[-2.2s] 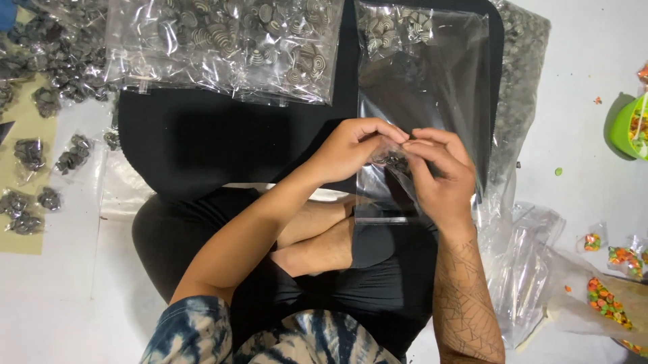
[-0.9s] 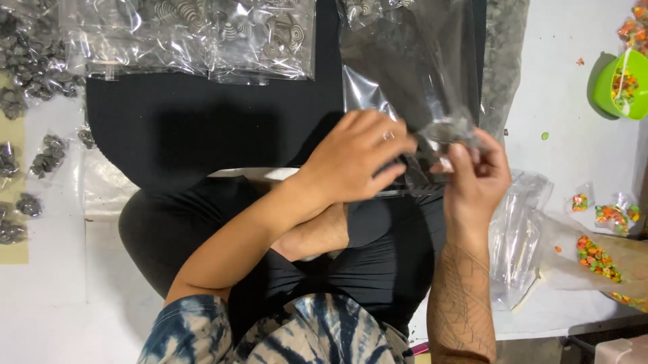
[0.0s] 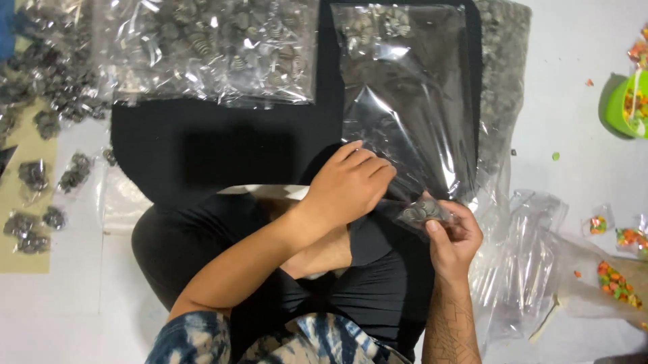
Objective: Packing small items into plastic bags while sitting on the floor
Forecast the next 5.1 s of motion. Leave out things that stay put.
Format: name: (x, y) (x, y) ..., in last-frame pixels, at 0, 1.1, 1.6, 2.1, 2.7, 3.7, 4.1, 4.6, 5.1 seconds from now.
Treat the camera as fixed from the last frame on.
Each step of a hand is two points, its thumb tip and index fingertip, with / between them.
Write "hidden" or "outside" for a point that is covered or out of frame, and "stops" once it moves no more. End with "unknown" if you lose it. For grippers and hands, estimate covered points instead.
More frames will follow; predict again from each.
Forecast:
small packet of striped snacks: (421, 213) (378, 242) (379, 246) (378, 252) (381, 248) (405, 194) (397, 157) (389, 113) (414, 64)
left hand: (390, 175)/(388, 171) (376, 167)/(380, 174) (376, 176)/(388, 176) (369, 167)/(396, 151) (366, 170)/(385, 149) (384, 182)/(405, 160) (393, 183)/(405, 165) (389, 185)/(399, 171) (400, 195)/(407, 189)
right hand: (427, 222)/(442, 204) (387, 246)/(415, 181) (389, 244)/(409, 182) (388, 252)/(399, 187) (389, 246)/(410, 182) (405, 177)/(408, 175) (405, 160)/(408, 148) (395, 157)/(406, 117) (399, 106)/(428, 70)

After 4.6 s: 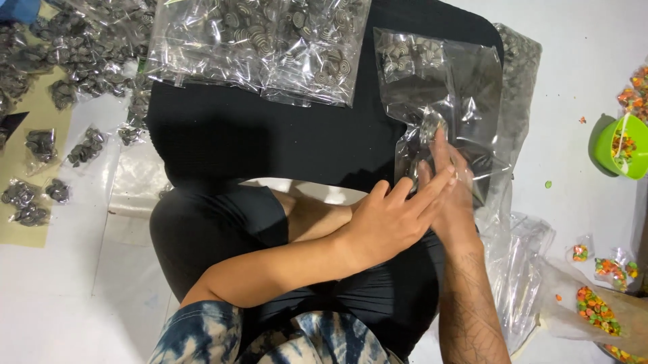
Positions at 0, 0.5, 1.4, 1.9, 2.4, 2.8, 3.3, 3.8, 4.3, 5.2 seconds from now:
large clear plastic bag: (441, 116) (436, 119) (432, 122) (434, 120) (438, 134) (427, 160) (426, 161) (435, 141) (422, 142) (427, 131)
small packet of striped snacks: (432, 126) (459, 81) (452, 56) (448, 54) (453, 54) hidden hidden hidden (470, 61) (470, 61)
left hand: (427, 196)/(437, 184) (442, 207)/(447, 202) (440, 219)/(465, 196) (438, 220)/(466, 197) (428, 248)/(465, 228) (464, 99)/(452, 54) (464, 117)/(444, 72) (457, 115)/(442, 59) (404, 95)/(399, 84) (403, 109)/(385, 66)
right hand: (420, 170)/(438, 131) (428, 120)/(461, 89) (443, 89)/(451, 63) (441, 85)/(447, 62) (437, 89)/(445, 65) (413, 116)/(434, 69) (420, 122)/(438, 80) (414, 180)/(435, 149) (388, 204)/(407, 169) (395, 195)/(413, 162)

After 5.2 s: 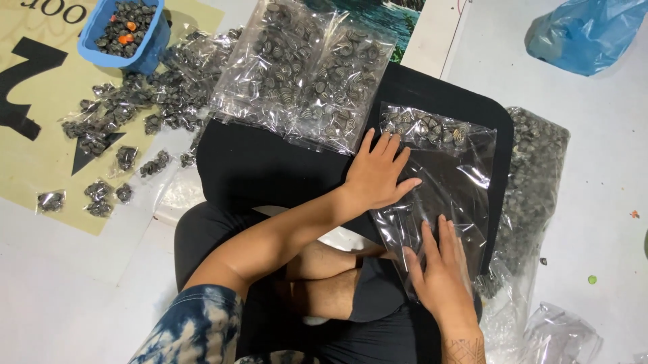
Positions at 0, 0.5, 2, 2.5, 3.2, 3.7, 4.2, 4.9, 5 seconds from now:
large clear plastic bag: (433, 197) (431, 187) (401, 154) (401, 154) (435, 205) (481, 204) (481, 204) (447, 214) (444, 216)
small packet of striped snacks: hidden hidden hidden (163, 117) (239, 162) (438, 341) (432, 326) (451, 305) (453, 302)
left hand: (416, 180)/(404, 147) (414, 178)/(406, 144) (192, 133)/(173, 114) (165, 122)/(158, 113) (228, 176)/(225, 153) (423, 348)/(449, 323) (476, 271)/(494, 232) (414, 267)/(420, 242) (412, 267)/(419, 242)

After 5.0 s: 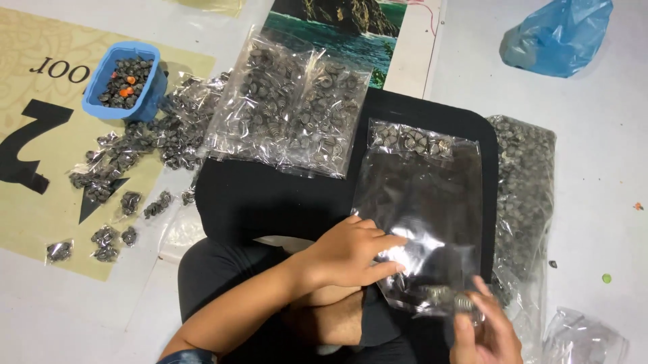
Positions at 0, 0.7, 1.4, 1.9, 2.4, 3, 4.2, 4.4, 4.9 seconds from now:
large clear plastic bag: (419, 214) (414, 205) (410, 205) (413, 210) (415, 211) (412, 211) (402, 207) (400, 204) (401, 194)
small packet of striped snacks: (448, 300) (430, 263) (468, 295) (392, 305) (379, 293) (387, 297) (423, 304) (412, 293) (405, 227)
left hand: (396, 267)/(402, 243) (373, 268)/(377, 255) (386, 254)/(376, 251) (402, 234)/(398, 231) (407, 232)/(412, 227) (405, 216)/(407, 213) (391, 268)/(413, 255) (393, 269)/(418, 253) (405, 267)/(422, 258)
right hand: (460, 318)/(476, 299) (443, 284)/(451, 271) (474, 315)/(487, 308) (396, 321)/(404, 308) (383, 313)/(386, 299) (394, 313)/(396, 299) (439, 333)/(442, 326) (428, 329)/(433, 315) (411, 273)/(422, 240)

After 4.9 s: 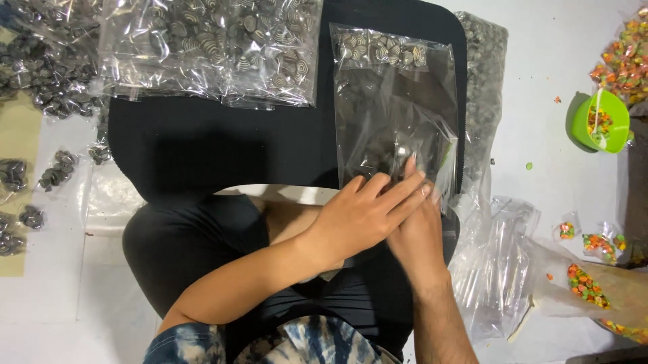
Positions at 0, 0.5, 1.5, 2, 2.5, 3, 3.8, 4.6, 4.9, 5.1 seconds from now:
large clear plastic bag: (395, 116) (396, 116) (394, 106) (394, 108) (386, 126) (381, 128) (386, 124) (390, 125) (398, 123) (391, 125)
small packet of striped snacks: (405, 157) (406, 93) (418, 44) (417, 41) (435, 55) stops
left hand: (401, 199)/(421, 188) (410, 201)/(435, 187) (411, 201)/(437, 182) (418, 206)/(435, 198) (435, 112)/(456, 85) (407, 79)/(402, 55) (398, 91)/(406, 53) (389, 117)/(391, 70) (357, 238)/(377, 215) (361, 230)/(366, 205)
right hand: (395, 199)/(409, 164) (394, 121)/(420, 92) (418, 77)/(432, 54) (419, 78)/(431, 57) (408, 79)/(425, 59) (385, 111)/(397, 87) (334, 192)/(360, 160) (355, 205)/(377, 170) (363, 204)/(400, 160) (356, 204)/(392, 158)

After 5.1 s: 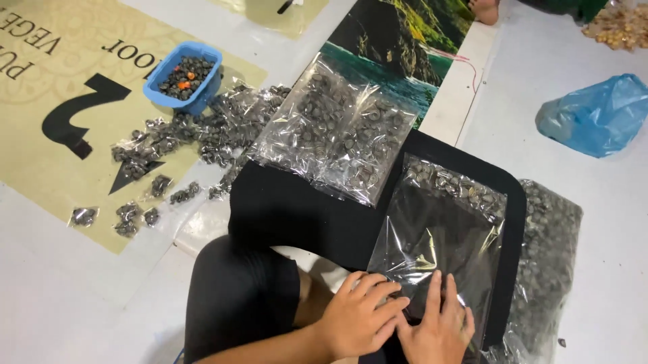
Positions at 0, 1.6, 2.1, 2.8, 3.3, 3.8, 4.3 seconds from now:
large clear plastic bag: (440, 243) hidden hidden (449, 243) (454, 262) (440, 262) (440, 262)
small packet of striped snacks: hidden (219, 138) (212, 138) (235, 198) (351, 293) (431, 361) (430, 363)
left hand: (395, 319)/(405, 298) (229, 139)/(221, 139) (219, 145)/(207, 135) (238, 218)/(229, 190) (346, 311)/(348, 295) outside (415, 348)/(436, 342)

